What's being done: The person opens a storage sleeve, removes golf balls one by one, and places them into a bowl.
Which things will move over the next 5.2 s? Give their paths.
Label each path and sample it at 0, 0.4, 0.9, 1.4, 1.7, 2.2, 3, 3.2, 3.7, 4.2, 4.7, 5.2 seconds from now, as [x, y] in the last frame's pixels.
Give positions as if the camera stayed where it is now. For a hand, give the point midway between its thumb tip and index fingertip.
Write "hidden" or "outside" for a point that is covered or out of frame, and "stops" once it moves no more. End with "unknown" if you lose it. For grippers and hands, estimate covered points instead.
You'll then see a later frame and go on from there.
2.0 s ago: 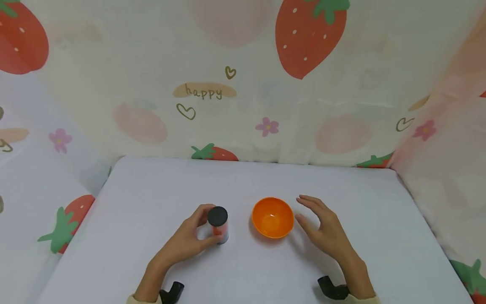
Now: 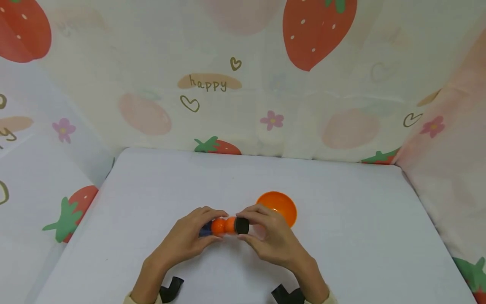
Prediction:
clear plastic storage sleeve: [222, 227] [220, 225] [221, 227] [219, 223] [209, 214] [204, 212] [208, 215] [209, 214] [219, 213] stops
round black cap: [242, 225] [242, 224] [243, 224] [252, 217] [244, 215] [227, 232] [229, 237] stops
orange golf ball: [232, 225] [231, 224] [232, 225] [231, 222] [219, 209] [213, 206] [219, 210] [220, 209] [231, 210] [236, 211] [233, 213] [232, 213]
orange golf ball: [219, 227] [218, 225] [219, 227] [215, 225] [206, 216] [201, 213] [205, 216] [206, 216] [214, 215] stops
blue golf ball: [207, 229] [205, 228] [206, 230] [202, 228] [193, 223] [188, 221] [192, 222] [193, 222] [201, 219] [203, 211] [200, 206] [199, 207]
left hand: [224, 223] [222, 222] [224, 223] [220, 220] [210, 211] [206, 209] [210, 212] [211, 211] [221, 210] [224, 209] [220, 210] [218, 210]
right hand: [235, 223] [233, 222] [236, 221] [244, 214] [238, 212] [221, 227] [224, 231] [222, 229] [248, 207] [246, 208] [242, 211] [240, 212]

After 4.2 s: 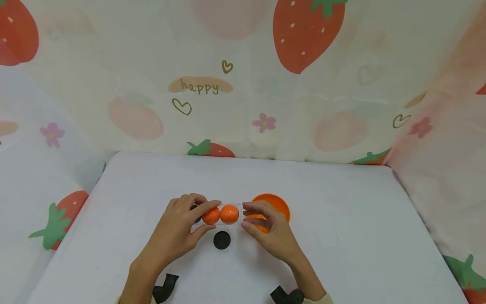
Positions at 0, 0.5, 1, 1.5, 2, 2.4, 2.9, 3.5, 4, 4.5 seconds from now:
orange golf ball: [229, 214] [222, 215] [219, 219] [230, 220] [251, 207] [267, 200] [269, 199] [269, 202] [268, 204] [259, 215]
right hand: [239, 210] [235, 214] [233, 214] [235, 214] [252, 205] [266, 199] [264, 202] stops

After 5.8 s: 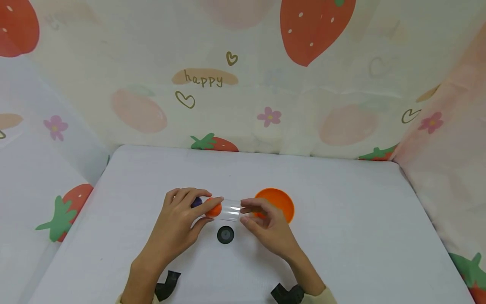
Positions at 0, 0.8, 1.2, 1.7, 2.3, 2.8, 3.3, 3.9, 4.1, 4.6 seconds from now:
orange golf ball: [213, 208] [241, 212] [256, 203] [271, 200] [281, 200] [282, 201] [283, 203] [278, 212] stops
blue golf ball: [197, 204] [222, 211] [207, 213] [198, 215] stops
right hand: [239, 207] [240, 207] [253, 200] [266, 198] [273, 198] [274, 200] [274, 201] [276, 201] [275, 201] [271, 201]

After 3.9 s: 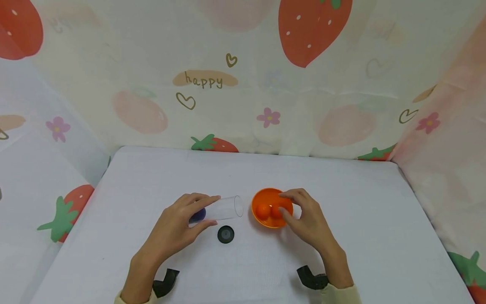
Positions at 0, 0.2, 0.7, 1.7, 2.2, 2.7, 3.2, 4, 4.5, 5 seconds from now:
blue golf ball: [197, 214] [197, 213] [196, 215] [198, 206] [216, 210] [230, 210] [241, 212] [267, 200] [275, 197] [274, 195]
left hand: [218, 207] [217, 205] [217, 205] [218, 208] [216, 208] [215, 208] [215, 208] [208, 203] stops
right hand: [275, 200] [275, 200] [270, 201] [245, 206] [239, 208] [241, 207] [241, 207] [262, 197] [269, 194] [266, 195]

